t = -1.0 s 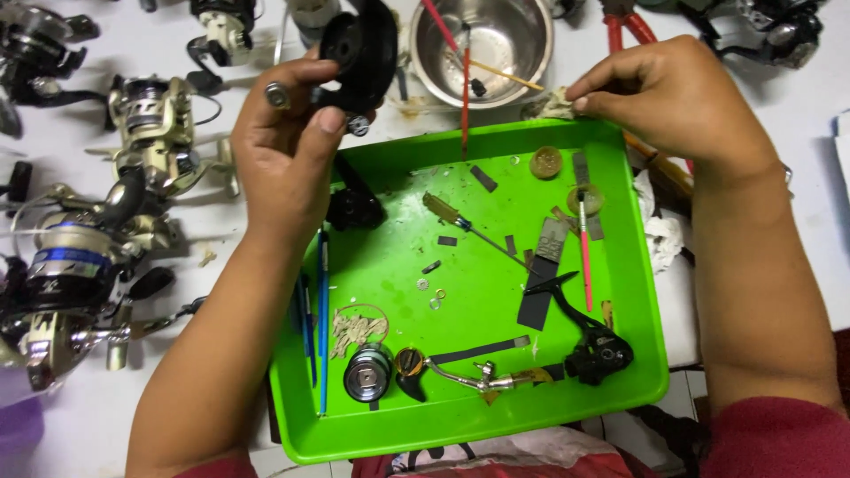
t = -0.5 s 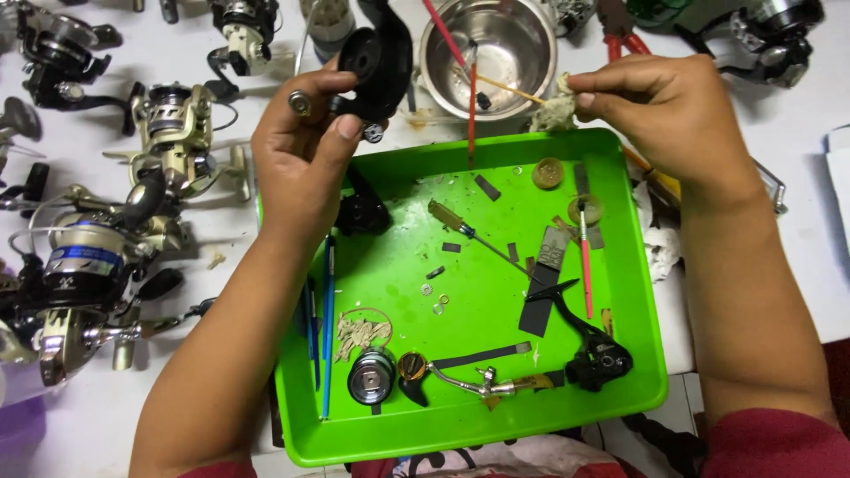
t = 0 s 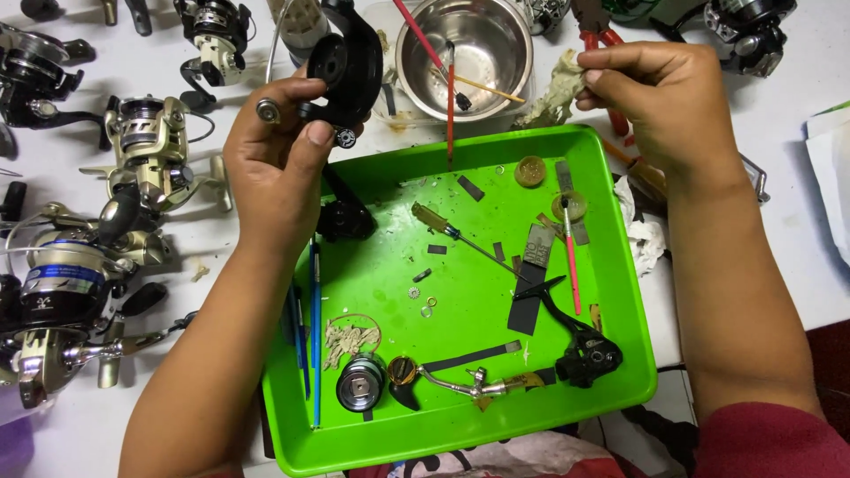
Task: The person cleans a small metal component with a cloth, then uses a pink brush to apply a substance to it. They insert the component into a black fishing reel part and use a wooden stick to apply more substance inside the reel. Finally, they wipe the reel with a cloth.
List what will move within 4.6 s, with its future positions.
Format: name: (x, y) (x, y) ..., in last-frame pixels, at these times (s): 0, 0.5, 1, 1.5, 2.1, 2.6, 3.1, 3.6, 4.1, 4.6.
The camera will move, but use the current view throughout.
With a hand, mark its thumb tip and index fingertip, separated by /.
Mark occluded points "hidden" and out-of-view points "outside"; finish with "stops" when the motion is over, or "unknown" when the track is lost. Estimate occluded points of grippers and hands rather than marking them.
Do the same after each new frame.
black reel rotor with bail wire: (345, 69) (345, 71) (346, 69) (345, 69) (346, 68) (349, 68) (355, 74) (367, 81) stops
small round metal washer: hidden hidden hidden hidden hidden hidden hidden (482, 150) (469, 147) (463, 145)
left hand: (319, 125)/(315, 92) (321, 125)/(316, 91) (321, 125)/(317, 92) (321, 125)/(319, 94) (322, 125)/(319, 93) (322, 124)/(321, 93) (328, 127)/(325, 97) (343, 132)/(345, 103) stops
right hand: (585, 74)/(580, 60) (572, 82)/(581, 68) (579, 84)/(586, 64) (590, 65)/(597, 54) (611, 85)/(608, 75) (618, 84)/(605, 63) (592, 96)/(586, 80) (493, 152)/(479, 132) (473, 149)/(461, 141) (464, 152)/(453, 123)

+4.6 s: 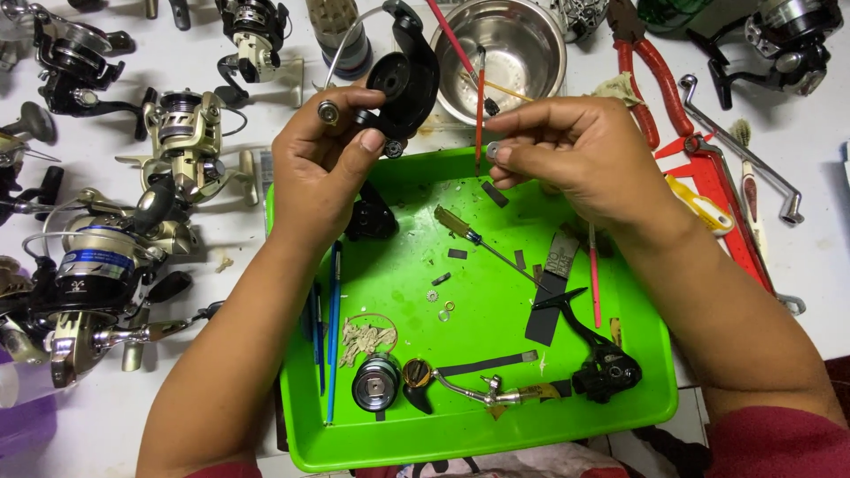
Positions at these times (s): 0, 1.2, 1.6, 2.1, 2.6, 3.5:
black reel rotor with bail wire: (404, 82) (417, 94) (451, 119) (468, 137) stops
small round metal washer: (493, 151) (492, 154) (477, 174) (455, 203) (453, 213) (450, 210)
left hand: (375, 132)/(377, 102) (388, 141)/(393, 111) (421, 175)/(430, 136) (441, 210)/(453, 156) stops
right hand: (494, 159)/(484, 129) (494, 157)/(490, 142) (481, 176)/(490, 173) (469, 213)/(467, 204) (476, 224)/(465, 212) (474, 226)/(461, 210)

